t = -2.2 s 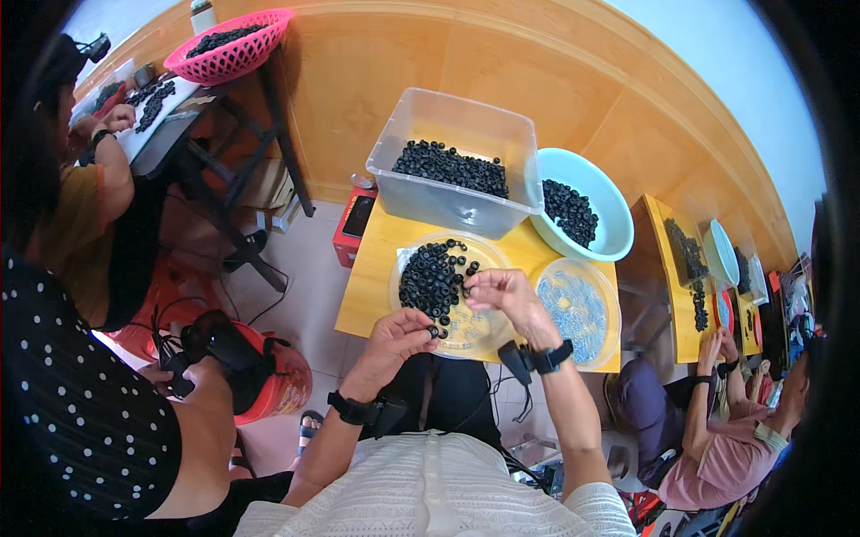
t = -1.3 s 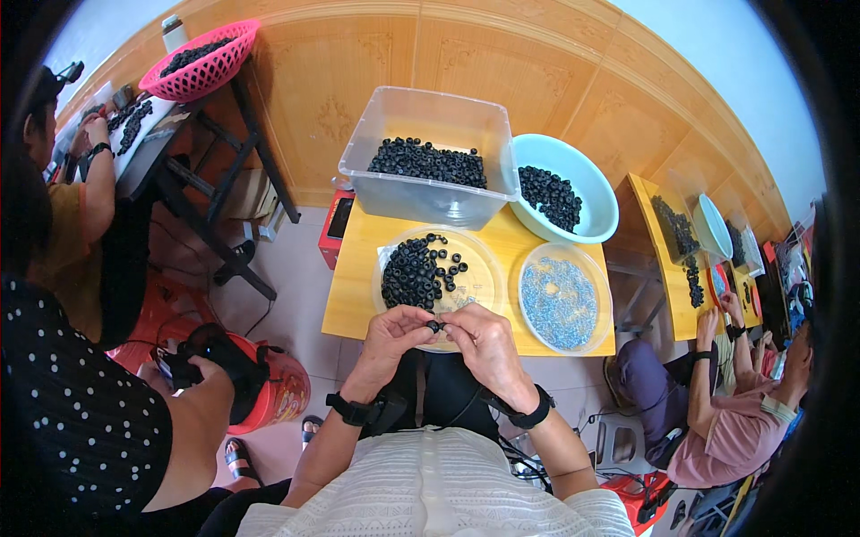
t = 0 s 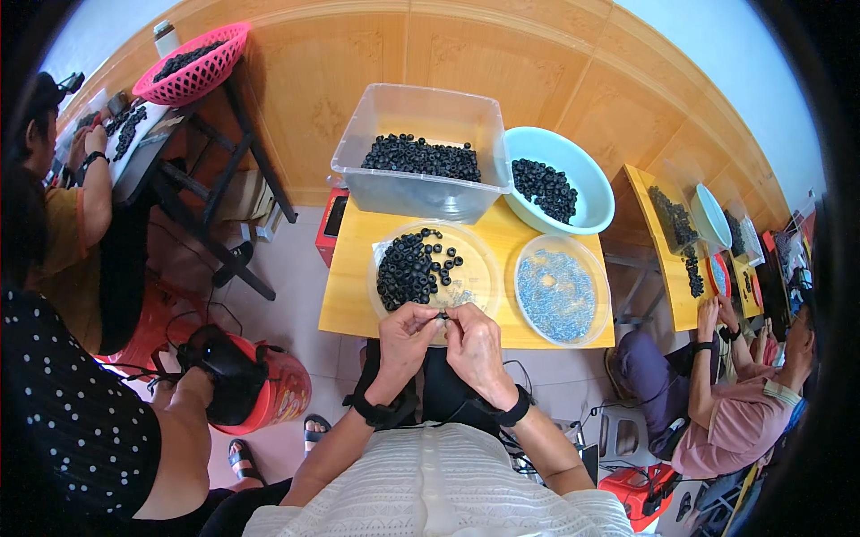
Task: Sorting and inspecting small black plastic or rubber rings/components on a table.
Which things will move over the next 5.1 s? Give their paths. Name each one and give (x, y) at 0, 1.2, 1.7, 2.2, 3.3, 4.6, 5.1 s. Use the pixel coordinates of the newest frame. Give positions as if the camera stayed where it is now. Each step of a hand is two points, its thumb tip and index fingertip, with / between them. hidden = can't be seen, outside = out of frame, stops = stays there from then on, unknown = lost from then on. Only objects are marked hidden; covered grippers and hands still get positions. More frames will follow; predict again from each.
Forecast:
small black ring: (442, 315) (449, 322) (539, 224) hidden hidden hidden hidden
left hand: (439, 323)/(437, 316) (444, 321)/(449, 328) (414, 304)/(421, 300) (407, 310)/(415, 310) (450, 259)/(450, 254) (444, 321)/(451, 311) (447, 336)/(451, 325)
right hand: (450, 321)/(451, 315) (451, 327)/(458, 320) (540, 235)/(542, 221) (485, 276)/(482, 270) (469, 284)/(467, 270) (462, 315)/(457, 315) (465, 329)/(460, 327)

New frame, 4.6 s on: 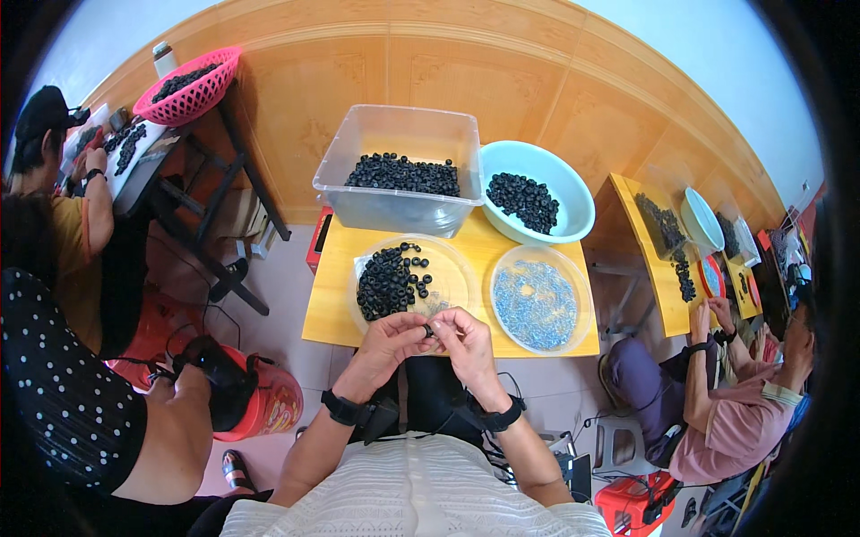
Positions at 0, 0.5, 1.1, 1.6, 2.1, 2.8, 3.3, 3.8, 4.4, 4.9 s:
small black ring: (429, 330) (429, 342) (432, 340) (432, 339) (413, 332) (396, 330) (394, 331) (404, 332) (409, 335) (417, 336)
small black ring: hidden hidden hidden hidden hidden hidden (418, 265) (433, 331) (415, 334) hidden
left hand: (419, 330)/(427, 320) (422, 344)/(426, 333) (426, 342)/(430, 332) (427, 343)/(429, 332) (409, 336)/(409, 327) (389, 334)/(389, 325) (387, 333)/(388, 324) (396, 335)/(399, 325) (406, 341)/(406, 328) (417, 343)/(417, 332)
right hand: (436, 323)/(432, 324) (439, 337)/(435, 335) (442, 338)/(444, 336) (441, 339)/(444, 336) (446, 290)/(443, 287) (418, 271)/(409, 266) (427, 273)/(419, 267) (439, 331)/(432, 324) (426, 336)/(417, 326) (430, 334)/(426, 327)

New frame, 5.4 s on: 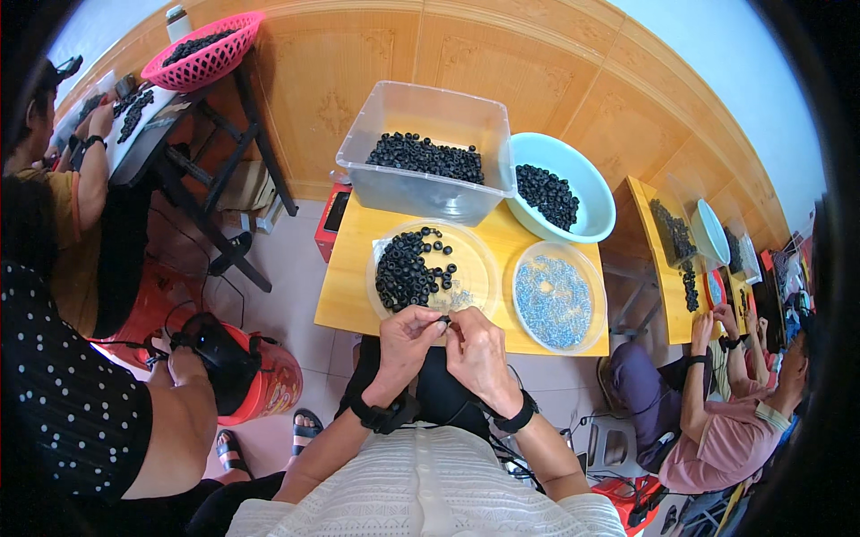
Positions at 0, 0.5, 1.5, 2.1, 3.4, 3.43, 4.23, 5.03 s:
left hand: (443, 327)/(441, 319) (443, 325)/(445, 319) (426, 322)/(431, 320) (425, 326)/(431, 326) (439, 328)/(444, 331) (439, 329)/(444, 331) (433, 289)/(433, 294) (448, 269)/(447, 262)
right hand: (454, 329)/(453, 322) (450, 336)/(460, 326) (564, 220)/(568, 205) (478, 301)/(474, 297) (444, 339)/(452, 333) (443, 339)/(451, 333) (457, 337)/(464, 328) (465, 330)/(467, 326)

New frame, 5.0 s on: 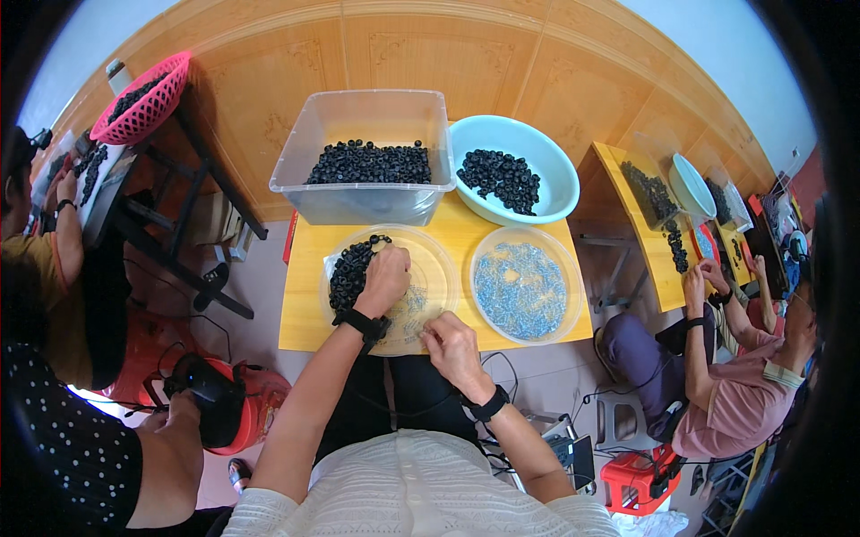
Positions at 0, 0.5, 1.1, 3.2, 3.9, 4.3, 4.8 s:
small black ring: hidden hidden (410, 341) (378, 332) (385, 336) (393, 336) (402, 333)
left hand: (405, 273)/(403, 266) (400, 296)/(401, 287) (404, 345)/(407, 335) (369, 334)/(372, 324) (381, 342)/(382, 329) (393, 344)/(390, 332) (401, 340)/(397, 331)
right hand: (427, 334)/(428, 330) (444, 319)/(444, 310) (417, 346)/(418, 340) (402, 331)/(394, 323) (400, 336)/(392, 328) (403, 336)/(398, 328) (413, 333)/(412, 330)

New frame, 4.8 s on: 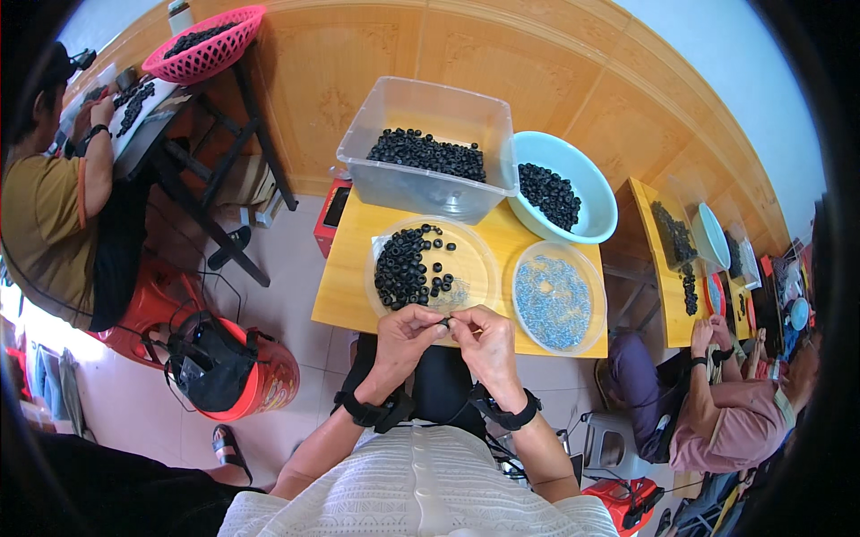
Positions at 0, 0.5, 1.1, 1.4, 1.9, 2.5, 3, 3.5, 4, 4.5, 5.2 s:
left hand: (443, 329)/(441, 320) (440, 321)/(439, 313) (444, 326)/(443, 317) (442, 333)/(442, 323) (445, 334)/(444, 325) (440, 326)/(438, 321) (442, 334)/(446, 344) (437, 329)/(444, 332) (403, 311)/(411, 312) (405, 313)/(413, 311) (424, 337)/(425, 325)
right hand: (456, 323)/(455, 321) (456, 324)/(456, 319) (466, 327)/(467, 322) (463, 332)/(463, 329) (462, 329)/(463, 327) (446, 334)/(452, 318) (451, 340)/(459, 333) (465, 323)/(468, 313) (499, 248)/(496, 232) (466, 256)/(461, 249) (443, 323)/(443, 322)

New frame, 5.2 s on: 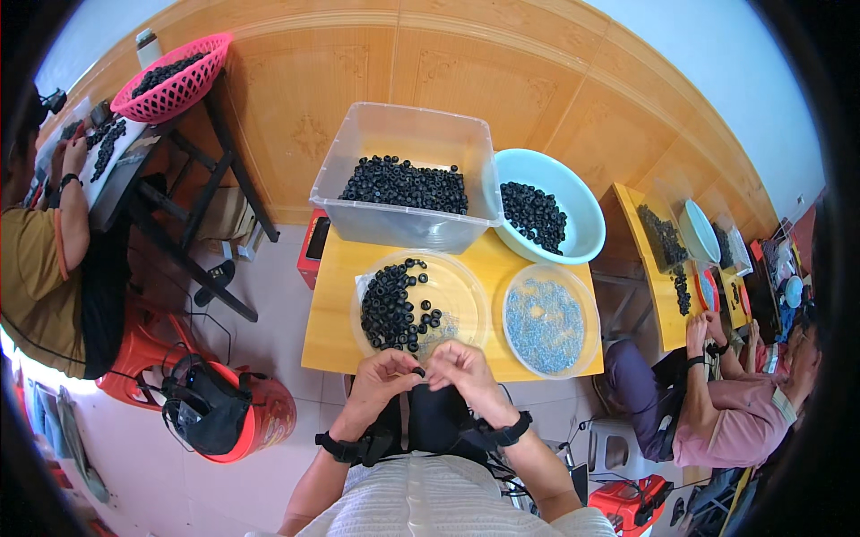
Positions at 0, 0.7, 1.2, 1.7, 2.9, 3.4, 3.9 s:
right hand: (435, 360)/(435, 359) (464, 322)/(455, 314) (465, 325)/(456, 317) (466, 318)/(461, 311) (452, 328)/(445, 312) (453, 316)/(452, 308) (438, 356)/(432, 354)

